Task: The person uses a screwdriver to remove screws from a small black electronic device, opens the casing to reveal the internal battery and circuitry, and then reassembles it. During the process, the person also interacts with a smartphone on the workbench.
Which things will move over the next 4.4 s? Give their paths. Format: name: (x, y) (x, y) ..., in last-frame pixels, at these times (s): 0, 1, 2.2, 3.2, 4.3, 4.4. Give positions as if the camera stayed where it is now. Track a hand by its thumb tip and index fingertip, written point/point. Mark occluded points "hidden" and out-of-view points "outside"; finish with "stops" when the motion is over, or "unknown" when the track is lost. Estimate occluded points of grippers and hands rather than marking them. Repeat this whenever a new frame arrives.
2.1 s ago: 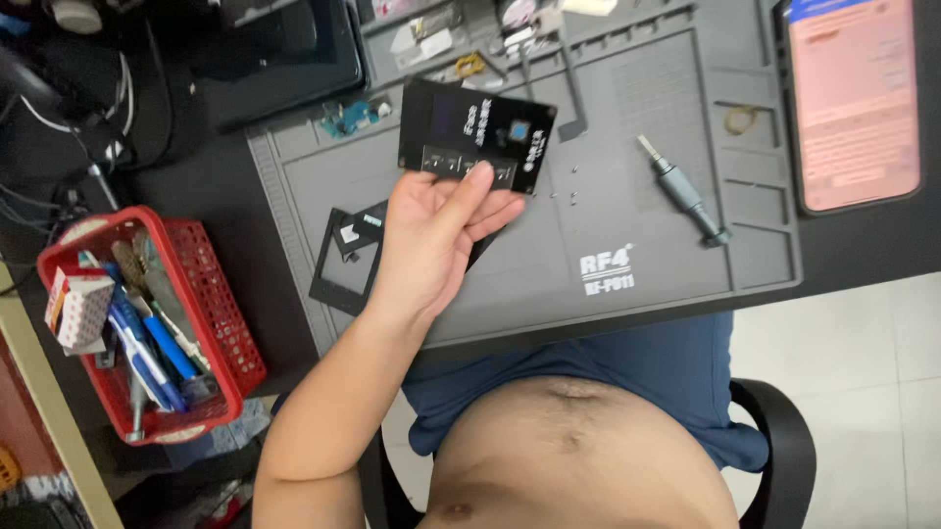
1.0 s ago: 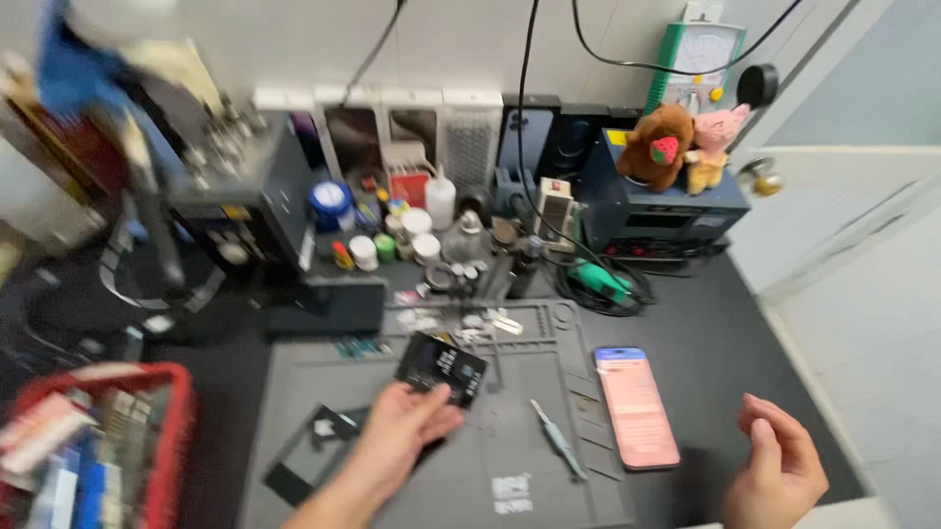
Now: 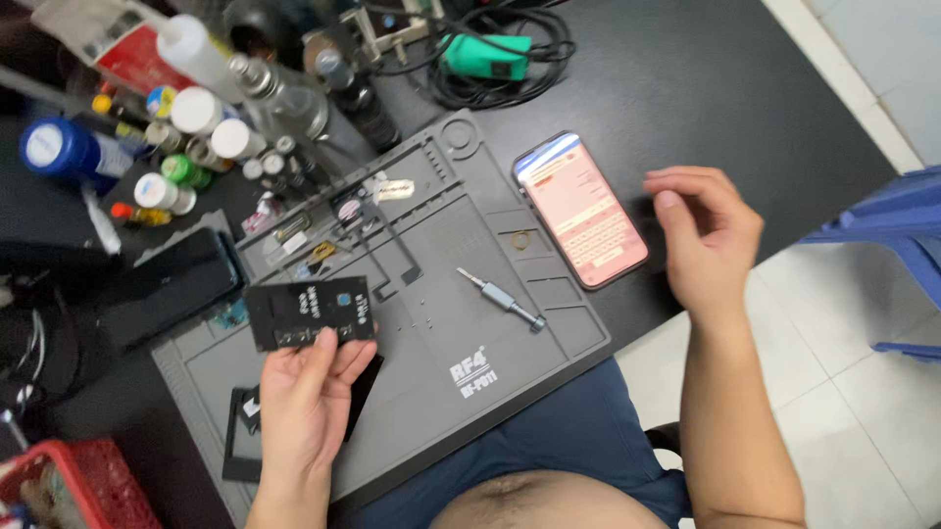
black iFace tester device: (310, 313) (316, 311) (324, 314) (326, 309) (336, 305) (337, 304)
gray-blue precision screwdriver: (503, 300) (503, 300) (503, 300) (491, 296) (467, 340) (460, 345)
left hand: (330, 335)/(331, 361) (333, 336)/(343, 348) (343, 338)/(350, 344) (347, 332)/(355, 348) (344, 331)/(366, 341) (346, 331)/(364, 339)
right hand: (667, 191)/(650, 189) (666, 195)/(652, 189) (587, 226)/(575, 204) (480, 308)/(492, 278) (439, 330)/(436, 326) (442, 331)/(435, 327)

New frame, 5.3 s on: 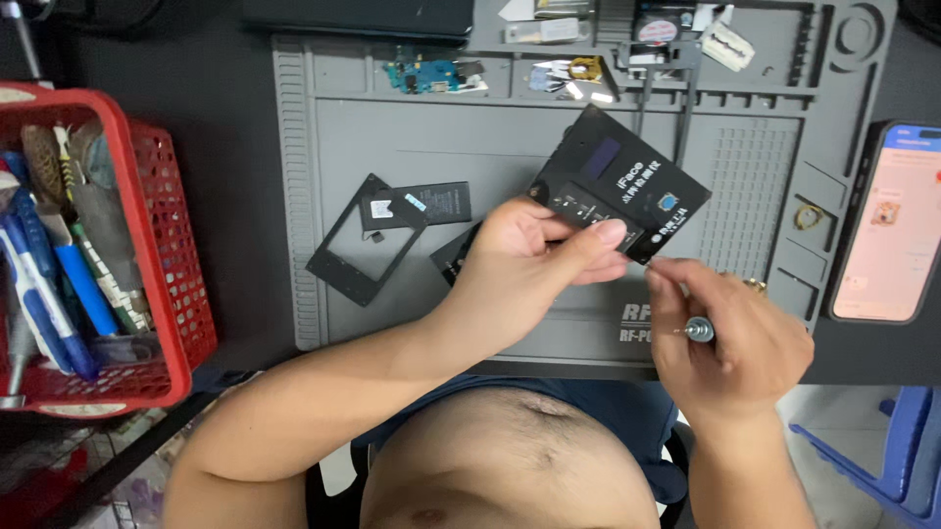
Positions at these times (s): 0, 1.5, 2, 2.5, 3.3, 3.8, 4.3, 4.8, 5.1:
black iFace tester device: (620, 184) (616, 188) (627, 193) (638, 197) (634, 194) stops
gray-blue precision screwdriver: (698, 329) (680, 340) (726, 350) (820, 359) (759, 353) (741, 351) (753, 347) stops
left hand: (615, 234)/(623, 231) (607, 233)/(627, 217) (621, 255)/(638, 236) (626, 263)/(646, 244) (629, 256)/(642, 242) stops
right hand: (670, 265)/(662, 269) (683, 288)/(655, 259) (695, 264)/(678, 268) (756, 305)/(765, 299) (704, 301)/(705, 303) (686, 302)/(690, 304) stops

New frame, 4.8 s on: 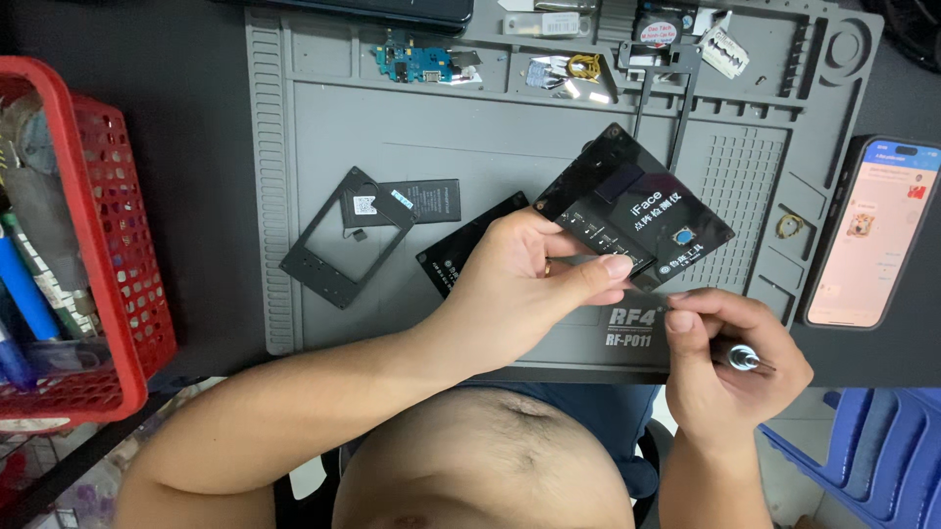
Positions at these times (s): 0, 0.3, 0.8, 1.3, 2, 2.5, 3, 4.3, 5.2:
gray-blue precision screwdriver: (740, 356) (737, 358) (746, 359) (746, 360) (741, 360) (735, 358) (714, 362) (670, 358) (688, 367)
right hand: (681, 304)/(686, 303) (680, 306)/(683, 306) (680, 303)/(686, 303) (686, 308)/(693, 310) (682, 308)/(690, 309) (671, 303)/(678, 306) (666, 299)/(672, 298) (672, 294)/(662, 284) (650, 307)/(666, 287)

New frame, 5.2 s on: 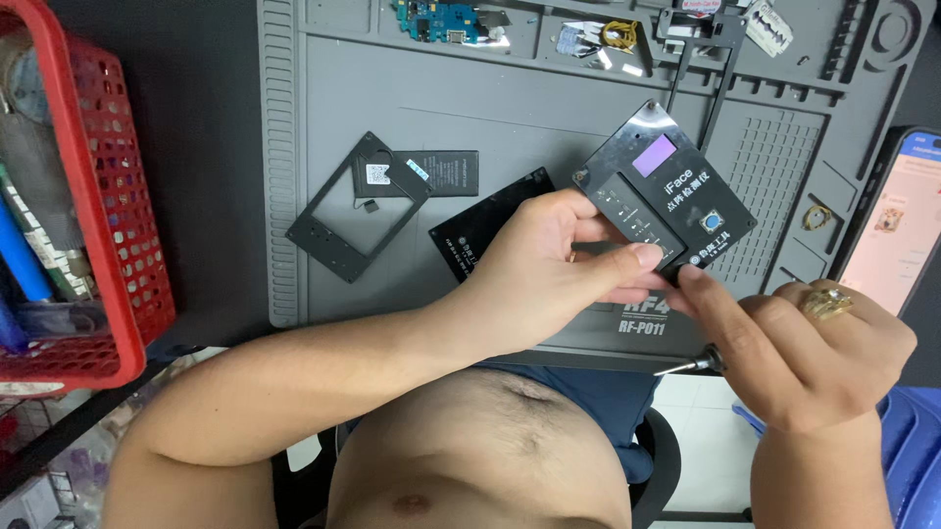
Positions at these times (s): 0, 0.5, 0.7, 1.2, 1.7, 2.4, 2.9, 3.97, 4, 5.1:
gray-blue precision screwdriver: (710, 360) (797, 352) (811, 359) (749, 330) (744, 326) (723, 325) hidden (722, 323) (724, 323) (706, 317)
right hand: (673, 297)/(692, 276) (760, 361)/(777, 295) (777, 372)/(796, 331) (750, 377)/(757, 306) (755, 372)/(751, 301) (704, 363)/(763, 334) unknown

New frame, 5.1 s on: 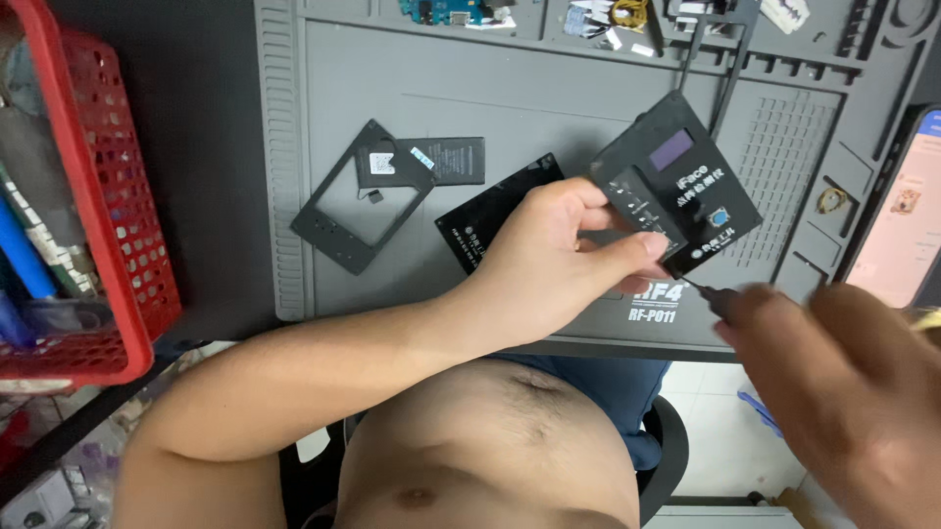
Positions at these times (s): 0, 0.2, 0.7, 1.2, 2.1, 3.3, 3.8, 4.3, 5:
black iFace tester device: (675, 185) (674, 187) (680, 184) (677, 180) (707, 163) (692, 169) (715, 244) (713, 249) (697, 261)
gray-blue precision screwdriver: (728, 304) (721, 303) (733, 305) (743, 303) (808, 319) hidden hidden hidden (831, 287)
left hand: (659, 242)/(664, 228) (660, 241)/(669, 224) (662, 240)/(671, 220) (661, 239)/(675, 212) (689, 236)/(688, 213) (674, 196)/(676, 187) (725, 222)/(714, 266) (738, 259)/(726, 232) (721, 282)/(726, 266)
right hand: (736, 328)/(778, 316) (723, 331)/(751, 287) (734, 334)/(781, 319) (720, 323)/(797, 344) (792, 351)/(811, 300) unknown

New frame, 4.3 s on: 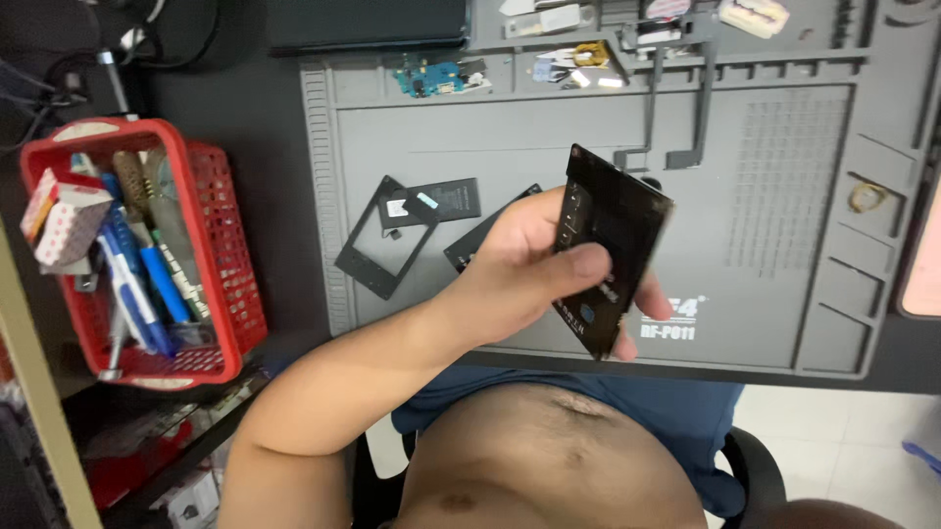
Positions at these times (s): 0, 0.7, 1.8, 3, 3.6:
black iFace tester device: (610, 250) (655, 265) (688, 303) (382, 181) (329, 83)
gray-blue precision screwdriver: hidden (792, 281) (827, 324) (751, 210) (697, 287)
left hand: (602, 256)/(644, 235) (650, 282)/(663, 267) (631, 284)/(665, 278) (393, 254)/(401, 185) (306, 80)/(304, 18)

